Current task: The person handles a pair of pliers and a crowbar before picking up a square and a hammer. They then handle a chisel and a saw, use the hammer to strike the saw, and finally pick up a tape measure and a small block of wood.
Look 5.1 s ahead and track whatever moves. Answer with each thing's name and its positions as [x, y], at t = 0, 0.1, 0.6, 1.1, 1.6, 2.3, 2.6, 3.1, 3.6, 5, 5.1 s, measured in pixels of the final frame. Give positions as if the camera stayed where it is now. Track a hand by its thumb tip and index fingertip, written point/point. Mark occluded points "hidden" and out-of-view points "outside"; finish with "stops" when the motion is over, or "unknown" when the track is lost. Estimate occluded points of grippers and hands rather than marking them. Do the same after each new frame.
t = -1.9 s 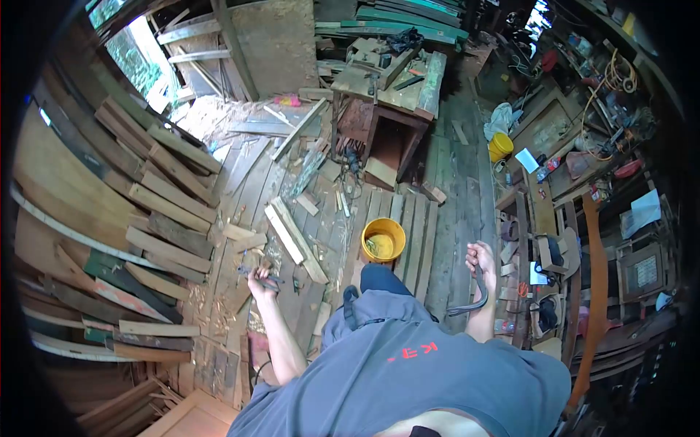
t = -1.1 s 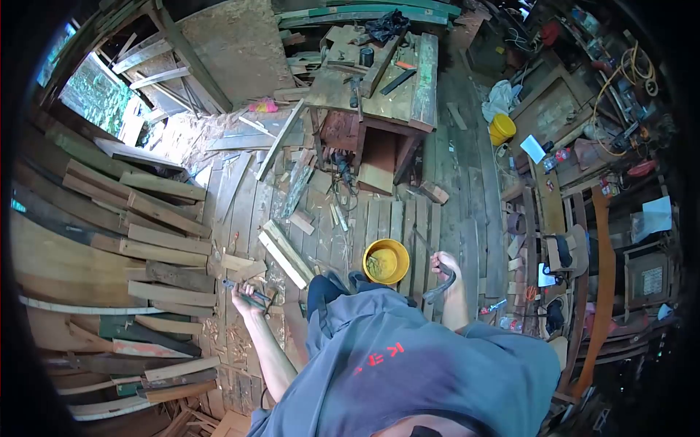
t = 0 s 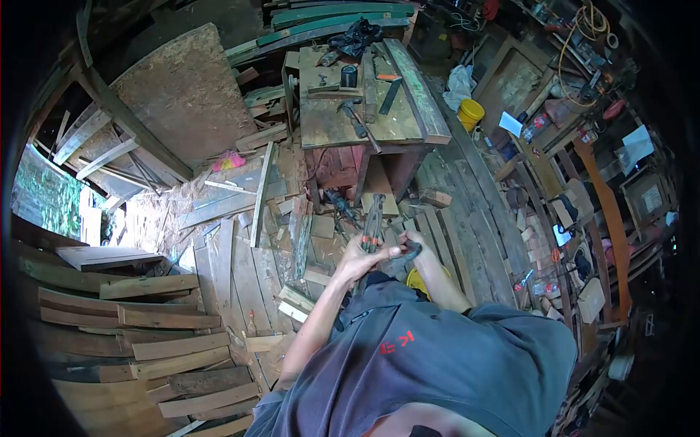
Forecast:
metal pincer pliers with orange-marked handles: [374, 222] [375, 222] [385, 236] [419, 236] [417, 241] [368, 240] [374, 237] [351, 190] [331, 158] [341, 169] [338, 175]
long dark hooked crowbar: [402, 243] [399, 241] [396, 253] [413, 262] [408, 265] [370, 258] [368, 254] [371, 220] [366, 169] [376, 166] [372, 168]
left hand: [397, 251]/[381, 245] [399, 256]/[385, 248] [389, 265]/[377, 258] [417, 267]/[406, 256] [413, 273]/[405, 266] [376, 276]/[361, 267] [368, 270]/[355, 265] [351, 213]/[341, 213] [349, 176]/[346, 183] [364, 176]/[366, 185] [363, 182]/[365, 191]
right hand: [403, 235]/[402, 237] [395, 235]/[395, 237] [394, 240]/[394, 242] [411, 253]/[411, 255] [396, 256]/[394, 258] [365, 244]/[361, 245] [366, 240]/[362, 240] [396, 200]/[395, 201] [437, 115]/[450, 107] [394, 100]/[397, 106] [386, 103]/[390, 109]

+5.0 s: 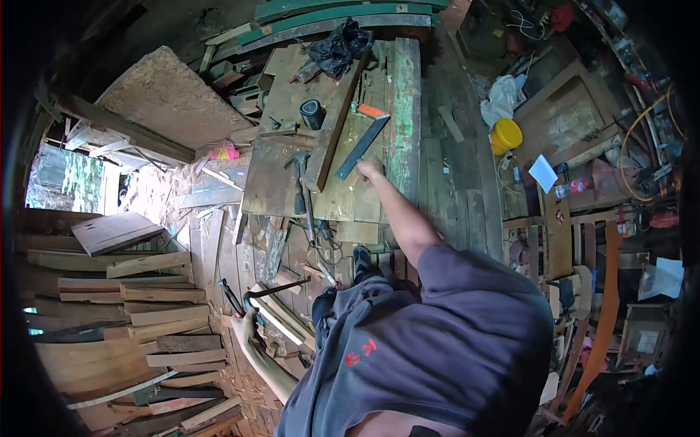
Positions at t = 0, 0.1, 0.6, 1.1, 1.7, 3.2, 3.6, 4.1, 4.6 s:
metal pincer pliers with orange-marked handles: [232, 298] [230, 302] [236, 294] [251, 290] [249, 291] [318, 290] [339, 292] [270, 247] [260, 240]
long dark hooked crowbar: [273, 290] [272, 288] [280, 286] [289, 288] [288, 288] [333, 293] [360, 296] [440, 300] [478, 230]
try square with orange handle: [364, 145] [364, 144] [363, 131] [373, 154] [352, 164] [352, 175] stops
left hand: [252, 307]/[253, 315] [251, 310]/[252, 319] [258, 308]/[251, 311] [271, 306]/[269, 313] [269, 305]/[266, 312] [320, 324]/[306, 313] [336, 321]/[325, 298] [283, 267]/[265, 280] [273, 259]/[259, 273]
right hand: [358, 162]/[360, 169] [353, 158]/[356, 166] [358, 135]/[359, 136] [369, 160]/[372, 160] [357, 189]/[358, 192] [328, 279]/[328, 286] [363, 281]/[364, 283] [443, 275]/[440, 276] [479, 216]/[476, 219]

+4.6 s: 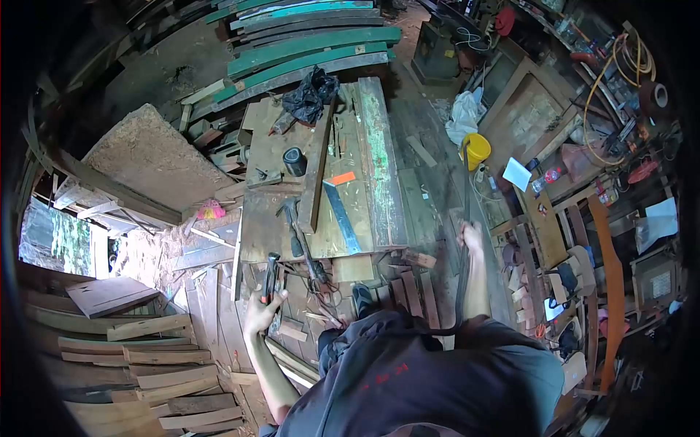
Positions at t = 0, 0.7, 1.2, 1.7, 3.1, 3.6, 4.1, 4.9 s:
metal pincer pliers with orange-marked handles: [269, 277] [250, 300] [245, 311] [245, 311] [251, 310] [254, 313] [264, 307] [289, 293]
long dark hooked crowbar: [466, 235] [393, 177] [378, 164] [369, 159] [366, 162] [366, 167] stops
left hand: [284, 294]/[272, 310] [265, 312]/[262, 328] [261, 320]/[261, 337] [263, 318]/[258, 336] [267, 319]/[261, 332] [269, 321]/[264, 334] [280, 317]/[273, 329] [303, 305]/[296, 321]
right hand: [464, 223]/[462, 226] [389, 175]/[394, 173] [373, 158]/[376, 155] [365, 156]/[369, 155] [361, 161]/[362, 160] [363, 163]/[363, 164] [360, 187]/[365, 185] [375, 261]/[383, 263]

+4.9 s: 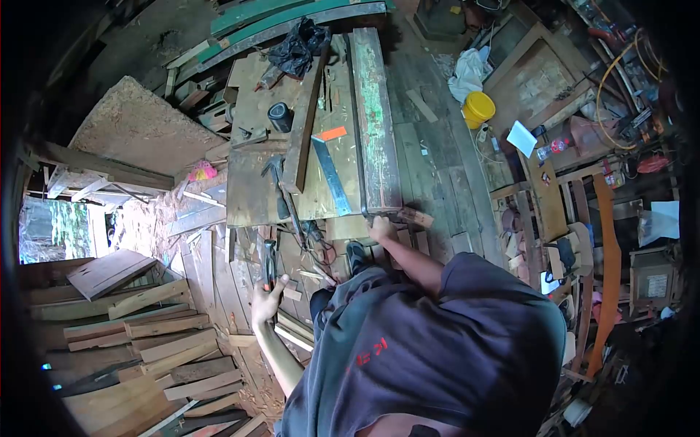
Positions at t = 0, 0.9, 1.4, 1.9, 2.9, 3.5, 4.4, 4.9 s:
metal pincer pliers with orange-marked handles: [270, 263] [280, 250] [328, 202] [348, 165] [350, 163] [351, 161] [348, 169] [348, 169]
left hand: [285, 277]/[279, 293] [293, 254]/[303, 264] [342, 212]/[351, 224] [323, 249]/[329, 248] [297, 256]/[302, 252] [289, 263]/[296, 259] [255, 348]/[279, 315] outside/[250, 435]
right hand: [366, 224]/[375, 226] [351, 244]/[350, 244] [341, 245]/[339, 240] [340, 185]/[348, 188] [328, 199]/[337, 199] [328, 189]/[336, 187] [336, 238]/[347, 233] [340, 251]/[345, 246]

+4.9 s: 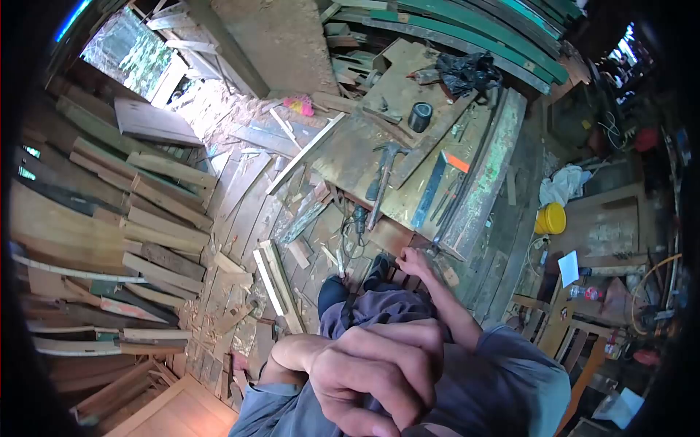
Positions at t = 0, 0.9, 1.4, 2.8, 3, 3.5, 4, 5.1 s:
claw hammer: [383, 182] [380, 184] [371, 184] [361, 163] stops
chisel with dark handle: [374, 186] [374, 186] [374, 186] [374, 186] [374, 186] [380, 180] [385, 208] [376, 209]
left hand: outside/[408, 420] [280, 286]/[294, 286] [287, 260]/[293, 260] [301, 269]/[307, 269] [295, 275]/[300, 274] [299, 270]/[306, 270] [325, 243]/[330, 241] [335, 183]/[361, 187]
right hand: [397, 259]/[403, 258] [368, 214]/[368, 221] [364, 213]/[365, 219] [378, 200]/[383, 205] [385, 197]/[391, 201] [383, 198]/[392, 200] [395, 210]/[394, 219] [413, 221]/[396, 236]

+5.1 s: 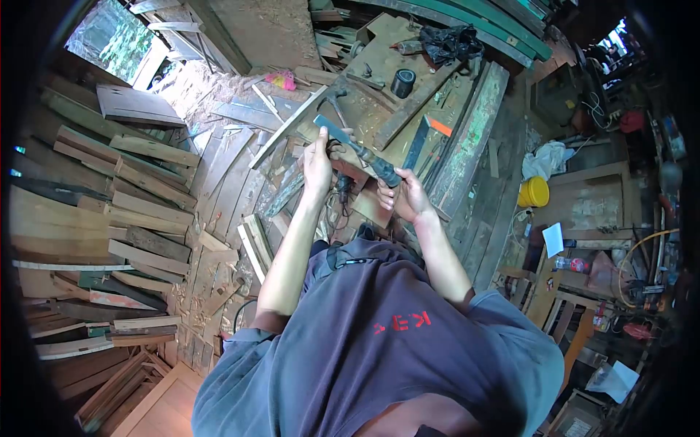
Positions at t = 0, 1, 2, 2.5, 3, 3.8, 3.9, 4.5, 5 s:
chisel with dark handle: [363, 154] [381, 160] [378, 173] [374, 154] [374, 152] [362, 141] [360, 143] [354, 148] hidden
left hand: [323, 129]/[349, 133] [343, 130]/[332, 118] [325, 167]/[311, 157] [311, 204]/[299, 198] [317, 210]/[304, 203] [297, 225]/[290, 223] [293, 228]/[284, 225] [248, 271]/[254, 271] [225, 310]/[229, 307]
right hand: [399, 168]/[383, 183] [414, 175]/[399, 192] [390, 192]/[385, 200] [373, 168]/[385, 165] [375, 172]/[388, 166] [358, 161]/[369, 168] [357, 161]/[368, 167] [348, 204]/[352, 211] [273, 223]/[276, 221]

